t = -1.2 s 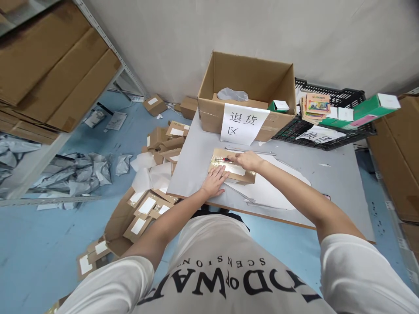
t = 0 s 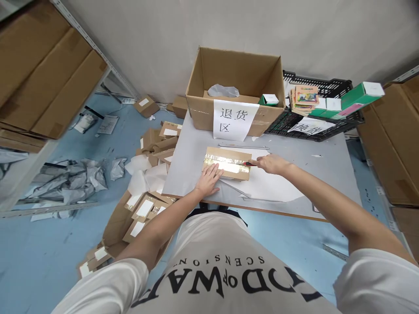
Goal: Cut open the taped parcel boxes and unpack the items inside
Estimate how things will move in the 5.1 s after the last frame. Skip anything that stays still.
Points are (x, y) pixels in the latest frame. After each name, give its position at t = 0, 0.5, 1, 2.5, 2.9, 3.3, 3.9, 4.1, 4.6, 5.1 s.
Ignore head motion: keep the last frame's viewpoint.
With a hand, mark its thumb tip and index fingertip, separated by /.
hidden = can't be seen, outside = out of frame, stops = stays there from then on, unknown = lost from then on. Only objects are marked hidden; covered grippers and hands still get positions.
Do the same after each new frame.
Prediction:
red and black utility knife: (251, 163) (265, 167) (274, 171) (262, 184) (262, 191) (260, 196) (265, 203) (266, 187) (256, 174) (255, 147)
right hand: (262, 166)/(249, 162) (276, 171)/(264, 166) (280, 178)/(275, 167) (262, 185)/(260, 175) (262, 191)/(260, 181) (262, 197)/(259, 186) (267, 204)/(268, 193) (266, 191)/(265, 185) (258, 172)/(256, 172) (253, 146)/(254, 147)

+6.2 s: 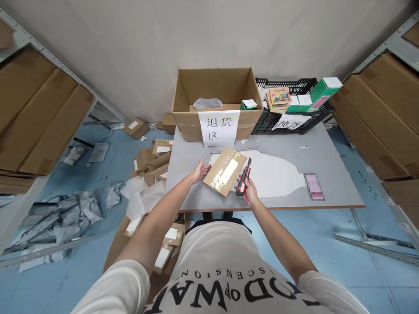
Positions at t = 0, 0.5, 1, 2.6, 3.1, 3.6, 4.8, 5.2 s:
small taped cardboard box: (225, 171) (222, 164) (219, 163) (223, 166) (227, 164) stops
red and black utility knife: (244, 178) (238, 163) (231, 157) (248, 155) (258, 170) (257, 172) (262, 178) (263, 185)
left hand: (201, 158)/(214, 164) (198, 167)/(211, 166) unknown
right hand: (245, 177)/(244, 175) (238, 160)/(238, 162) (231, 156)/(230, 156) (249, 155)/(247, 154) (256, 170)/(256, 170) (256, 172)/(254, 173) (260, 178)/(260, 181) (259, 184)/(261, 188)

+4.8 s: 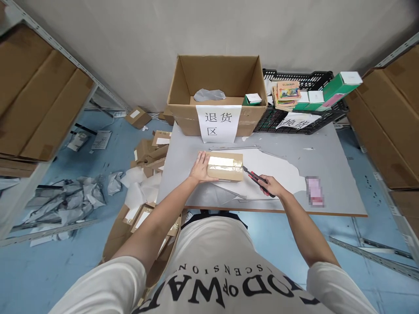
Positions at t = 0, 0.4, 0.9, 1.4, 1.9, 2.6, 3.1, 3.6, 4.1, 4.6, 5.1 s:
red and black utility knife: (259, 182) (258, 193) (267, 189) (253, 178) (251, 179) (221, 203) stops
left hand: (218, 181)/(209, 155) (217, 181)/(209, 155) (217, 181)/(210, 156) (218, 182)/(209, 157) (214, 171)/(209, 157) (216, 192)/(217, 174) (217, 194)/(216, 175) (216, 196)/(216, 176) (212, 185)/(211, 166) (193, 186)/(201, 157) (197, 183)/(201, 158)
right hand: (257, 181)/(258, 184) (256, 188)/(257, 191) (272, 186)/(269, 182) (254, 186)/(260, 178) (252, 183)/(261, 175) (230, 169)/(227, 156) (230, 164)/(228, 158) (236, 146)/(239, 142) (236, 154)/(237, 147) (241, 179)/(234, 175) (239, 198)/(230, 187)

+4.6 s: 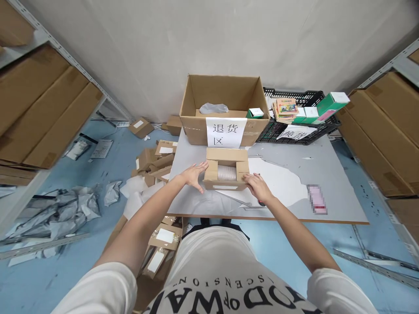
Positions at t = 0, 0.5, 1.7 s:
left hand: (202, 193)/(209, 165) (206, 190)/(210, 166) (217, 175)/(220, 163)
right hand: (248, 186)/(241, 182) (246, 206)/(237, 195) (235, 174)/(233, 167)

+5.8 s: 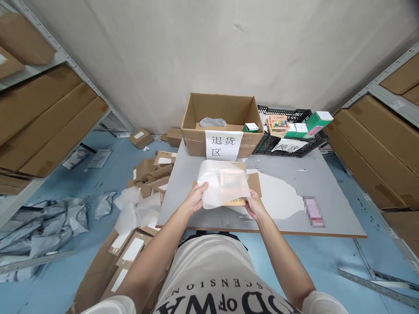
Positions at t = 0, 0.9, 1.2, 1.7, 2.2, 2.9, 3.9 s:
white foam wrapping sleeve: (223, 183) (183, 191) (178, 193) stops
orange illustrated booklet: (234, 188) (238, 184) (234, 190) (229, 186) (228, 178) (224, 175) (230, 179)
left hand: (209, 182)/(211, 180) (181, 198)/(167, 198) (203, 180)/(200, 167) (221, 184)/(224, 185) (220, 183)/(223, 182) (232, 189)/(231, 179) (226, 183)/(228, 181)
right hand: (239, 194)/(237, 188) (245, 189)/(242, 183) (241, 186)/(234, 181) (244, 169)/(244, 154) (237, 186)/(234, 183) (232, 189)/(229, 182) (237, 190)/(237, 188)

